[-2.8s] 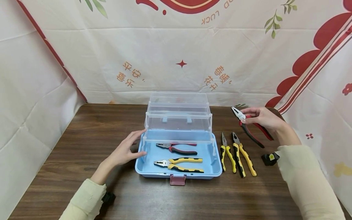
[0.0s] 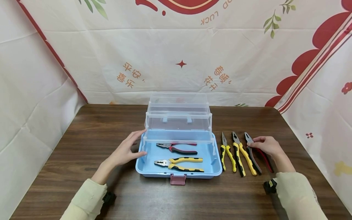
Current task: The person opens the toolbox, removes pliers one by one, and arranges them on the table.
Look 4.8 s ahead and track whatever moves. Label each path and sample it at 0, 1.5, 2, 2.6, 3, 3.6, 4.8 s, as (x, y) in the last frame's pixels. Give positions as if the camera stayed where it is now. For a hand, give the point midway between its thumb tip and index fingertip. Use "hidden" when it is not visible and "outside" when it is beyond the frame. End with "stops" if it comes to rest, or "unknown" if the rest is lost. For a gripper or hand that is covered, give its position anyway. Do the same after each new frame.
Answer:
right hand: (255, 142) (246, 111) (220, 112) (191, 118) (177, 128) (165, 143) (168, 161)

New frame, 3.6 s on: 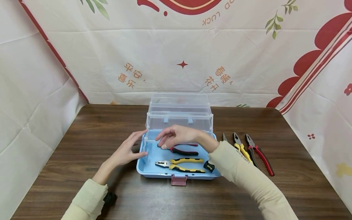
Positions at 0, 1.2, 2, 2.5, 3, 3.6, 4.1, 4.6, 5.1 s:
yellow and black combination pliers: (175, 164) (175, 165) (179, 168) (181, 168) (180, 168) (180, 168) (178, 166) (178, 166) (182, 156)
right hand: (166, 144) (169, 162) (173, 167) (176, 169) (179, 170) (178, 170) (177, 169) (177, 166) (179, 155)

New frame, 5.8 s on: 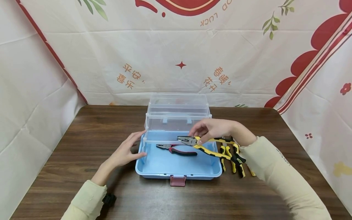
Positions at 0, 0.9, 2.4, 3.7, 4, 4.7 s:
yellow and black combination pliers: (201, 143) (238, 141) (271, 147) (268, 148) stops
right hand: (199, 140) (237, 135) (274, 141) (270, 142) unknown

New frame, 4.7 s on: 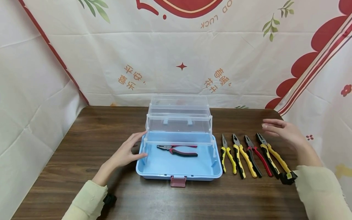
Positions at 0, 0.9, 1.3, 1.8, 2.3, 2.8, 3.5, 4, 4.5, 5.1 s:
red and black combination pliers: (174, 149) (174, 149) (174, 149) (174, 149) (174, 149) (174, 149) (174, 149) (174, 152) (173, 161) (173, 162)
right hand: (268, 124) (204, 127) (185, 136) (169, 140) (162, 147) (164, 159) (169, 159) (169, 156) (169, 159) (172, 163)

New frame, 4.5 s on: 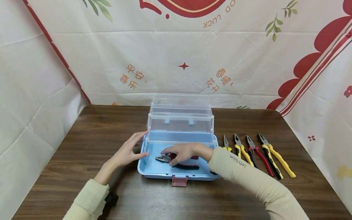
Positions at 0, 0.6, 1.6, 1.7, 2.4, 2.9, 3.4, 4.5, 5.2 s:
red and black combination pliers: (174, 160) (174, 162) (175, 164) (175, 165) (174, 165) (174, 159) (184, 144) (221, 134) (244, 139)
right hand: (170, 159) (173, 162) (174, 166) (174, 166) (173, 167) (173, 161) (182, 146) (220, 132) (242, 137)

